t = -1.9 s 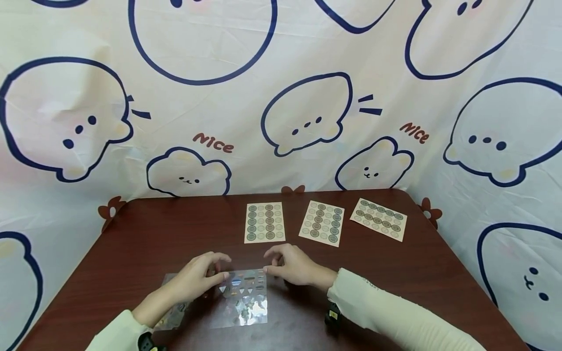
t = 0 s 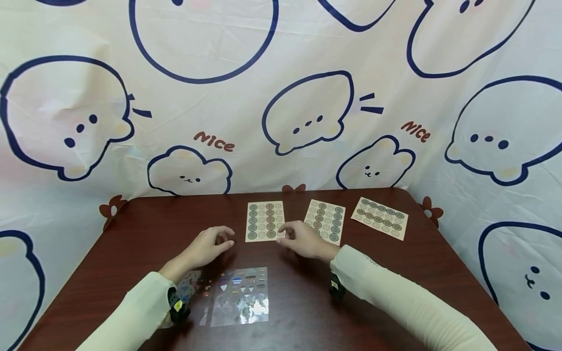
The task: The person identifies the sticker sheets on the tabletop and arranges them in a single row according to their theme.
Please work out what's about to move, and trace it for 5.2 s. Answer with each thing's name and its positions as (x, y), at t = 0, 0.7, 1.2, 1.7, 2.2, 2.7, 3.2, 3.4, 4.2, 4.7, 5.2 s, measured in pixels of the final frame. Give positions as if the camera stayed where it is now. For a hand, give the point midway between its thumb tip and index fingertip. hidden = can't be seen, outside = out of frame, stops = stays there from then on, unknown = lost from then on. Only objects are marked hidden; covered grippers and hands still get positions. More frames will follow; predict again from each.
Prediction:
left hand: (228, 239) (237, 228) (242, 221) (245, 219) (247, 221) stops
right hand: (272, 237) (273, 226) (274, 219) stops

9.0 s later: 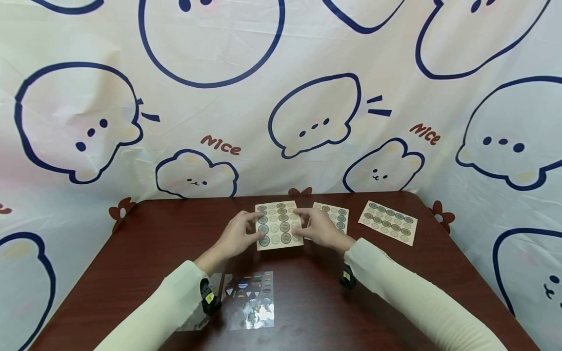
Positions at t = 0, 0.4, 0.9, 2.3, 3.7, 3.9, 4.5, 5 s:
beige sheet of round stickers: (278, 224) (280, 225) (280, 227) (286, 237) (297, 267) (300, 276) (300, 286) (299, 286)
left hand: (258, 224) (259, 225) (259, 227) (265, 238) (275, 268) (277, 274) (279, 287) (278, 290)
right hand: (287, 221) (287, 222) (288, 223) (295, 233) (306, 264) (308, 272) (307, 285) (307, 287)

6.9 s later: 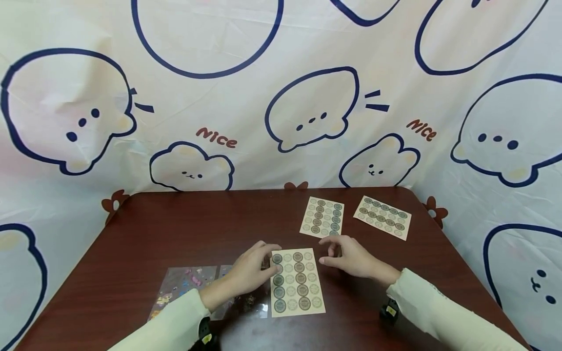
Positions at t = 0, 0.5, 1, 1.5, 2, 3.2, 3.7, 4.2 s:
beige sheet of round stickers: (322, 218) (322, 218) (322, 218) (322, 219) (318, 222) (311, 222) stops
left hand: (275, 257) (274, 235) (281, 227) (286, 223) stops
right hand: (314, 252) (325, 237) (330, 227) (331, 224) (326, 228) (317, 226) stops

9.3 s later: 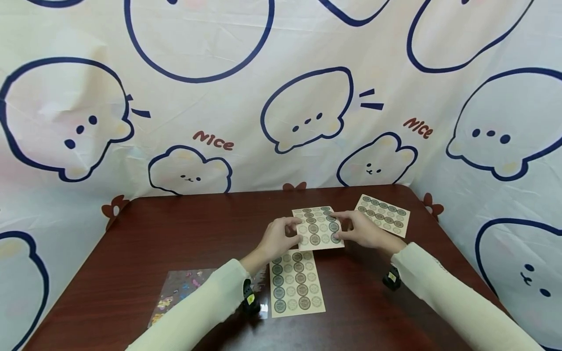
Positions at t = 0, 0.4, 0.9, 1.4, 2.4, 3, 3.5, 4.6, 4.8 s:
beige sheet of round stickers: (318, 226) (319, 230) (323, 234) (326, 237) (334, 246) (338, 252) (341, 261) (344, 275) (344, 275)
left hand: (297, 229) (299, 232) (302, 237) (305, 241) (312, 248) (316, 254) (318, 263) (322, 276) (322, 275)
right hand: (326, 224) (327, 228) (331, 232) (335, 235) (344, 243) (348, 250) (351, 258) (351, 270) (351, 269)

